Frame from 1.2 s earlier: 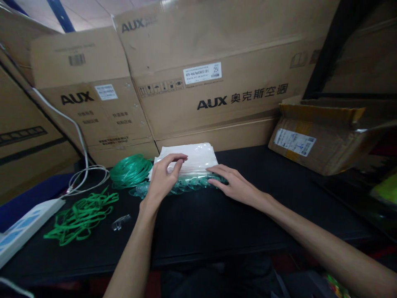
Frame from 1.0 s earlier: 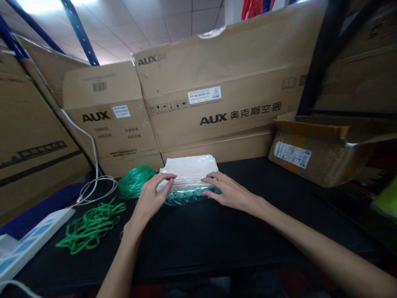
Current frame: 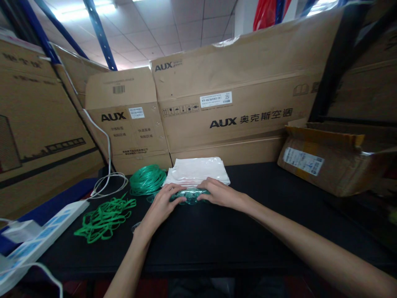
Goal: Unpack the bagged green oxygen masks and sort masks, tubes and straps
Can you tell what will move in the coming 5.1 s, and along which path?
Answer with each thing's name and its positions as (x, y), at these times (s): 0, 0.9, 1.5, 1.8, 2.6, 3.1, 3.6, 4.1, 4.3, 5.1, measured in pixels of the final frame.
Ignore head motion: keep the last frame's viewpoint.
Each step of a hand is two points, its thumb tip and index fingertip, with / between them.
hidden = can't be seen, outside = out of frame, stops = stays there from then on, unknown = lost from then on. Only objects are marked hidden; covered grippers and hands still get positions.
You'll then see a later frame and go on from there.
stack of clear green oxygen masks: (191, 196) (200, 216) (175, 210) (173, 211) (180, 205) (182, 204) (182, 204) (182, 204) (182, 204) (192, 205)
stack of clear green oxygen masks: (151, 199) (151, 199) (185, 196) (172, 197) (180, 192) (190, 192) stops
left hand: (186, 198)/(188, 189) (165, 184)/(167, 179) (153, 191)/(156, 191) (155, 194)/(158, 195) (163, 188)/(166, 184) (215, 219)/(221, 218) (219, 232)/(225, 230) (226, 245)/(237, 239) (234, 251)/(239, 244) (182, 201)/(185, 197)
right hand: (197, 201)/(196, 190) (189, 228)/(187, 215) (152, 227)/(156, 200) (175, 225)/(176, 193) (185, 213)/(185, 190) (198, 216)/(188, 217) (204, 224)/(194, 225) (204, 223)/(194, 231) (201, 234)/(191, 240) (204, 206)/(200, 199)

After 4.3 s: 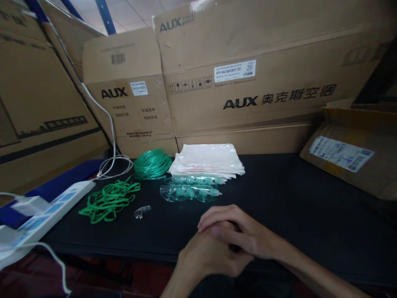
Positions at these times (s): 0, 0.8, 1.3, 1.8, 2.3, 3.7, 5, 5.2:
stack of clear green oxygen masks: (189, 194) (198, 196) (200, 195) (201, 196) (198, 194) (182, 196) stops
stack of clear green oxygen masks: (195, 180) (195, 180) (195, 180) (202, 183) (207, 181) (197, 183) stops
single clear green oxygen mask: hidden hidden hidden hidden hidden (231, 215) (248, 222) (249, 223)
left hand: (245, 251)/(252, 243) (187, 190)/(191, 185) (188, 192)/(193, 186) (188, 192)/(193, 187) (189, 192)/(193, 183) (228, 206)/(228, 218) (146, 213)/(149, 206) (149, 216)/(153, 213)
right hand: (210, 233)/(197, 237) (212, 197)/(208, 189) (213, 197)/(210, 192) (217, 193)/(213, 191) (224, 182)/(220, 182) (236, 224)/(226, 205) (241, 215)/(237, 226) (241, 216)/(238, 228)

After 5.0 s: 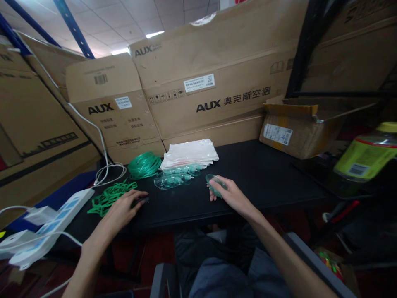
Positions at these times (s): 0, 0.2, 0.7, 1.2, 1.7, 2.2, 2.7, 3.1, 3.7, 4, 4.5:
thin metal nose clip: hidden hidden (145, 195) (199, 175) (199, 179) (201, 176) (205, 178) (207, 180) stops
left hand: (146, 200)/(148, 196) (149, 201)/(152, 200) (147, 196)/(146, 196) (201, 173)/(200, 173) (202, 176)/(200, 175) (201, 175)/(201, 171) (205, 178)/(206, 175) (207, 179)/(208, 176) (209, 181)/(209, 177) (208, 181)/(210, 177) (208, 179)/(212, 176)
right hand: (209, 180)/(209, 190) (209, 181)/(210, 190) (211, 180)/(210, 185) (218, 174)/(210, 185) (204, 189)/(208, 186) (212, 183)/(206, 181) (211, 182)/(207, 184) stops

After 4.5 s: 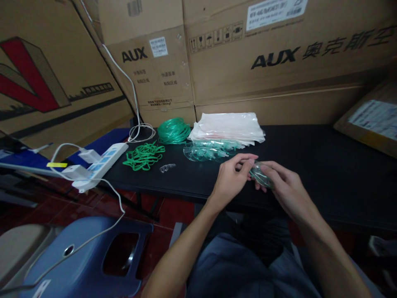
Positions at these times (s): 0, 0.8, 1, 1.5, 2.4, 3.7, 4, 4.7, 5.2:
left hand: (255, 162)/(260, 158) (256, 164)/(255, 159) (258, 163)/(254, 160) (256, 161)/(255, 160) (249, 166)/(249, 165) (253, 168)/(250, 170) stops
right hand: (259, 166)/(251, 168) (261, 166)/(252, 170) (261, 166)/(252, 170) (259, 164)/(252, 170) (255, 167)/(251, 171) (256, 166)/(249, 175) stops

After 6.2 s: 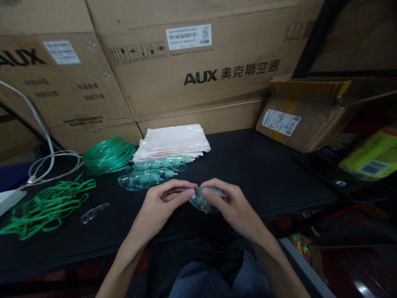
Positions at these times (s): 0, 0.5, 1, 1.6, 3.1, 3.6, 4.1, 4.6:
single clear green oxygen mask: (204, 199) (204, 199) (203, 200) (202, 197) (207, 200) (205, 204) (197, 196) (197, 191)
thin metal nose clip: (196, 190) (196, 189) (199, 191) (199, 190) (200, 196) (199, 199) (200, 191) (197, 188)
left hand: (194, 193)/(196, 187) (195, 192)/(195, 186) (194, 194)/(196, 187) (193, 190)/(190, 193) (201, 203)/(202, 202) (198, 203)/(201, 205) (194, 190)/(193, 177) (193, 190)/(197, 184)
right hand: (201, 191)/(196, 195) (202, 192)/(195, 194) (202, 199)/(196, 195) (199, 204)/(199, 196) (201, 203)/(203, 189) (196, 210)/(202, 198) (202, 197)/(204, 192) (200, 191)/(198, 186)

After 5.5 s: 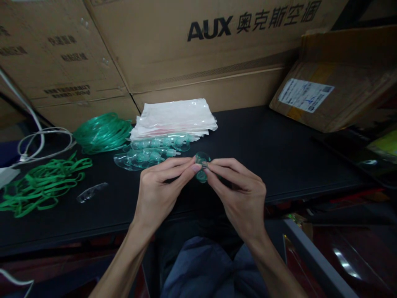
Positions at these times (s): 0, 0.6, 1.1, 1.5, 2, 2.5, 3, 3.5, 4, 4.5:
left hand: (196, 169)/(202, 164) (196, 170)/(204, 166) (195, 167)/(198, 159) (196, 165)/(199, 161) (197, 167)/(198, 162) (197, 167)/(198, 170) (194, 168)/(195, 171) (194, 170)/(195, 168) (193, 168)/(194, 169) (192, 170)/(195, 172)
right hand: (207, 171)/(198, 164) (206, 173)/(200, 168) (207, 173)/(199, 161) (207, 169)/(207, 162) (210, 171)/(204, 164) (208, 172)/(203, 163) (207, 173)/(200, 165) (207, 172)/(197, 166) (205, 172)/(199, 164) (202, 174)/(195, 167)

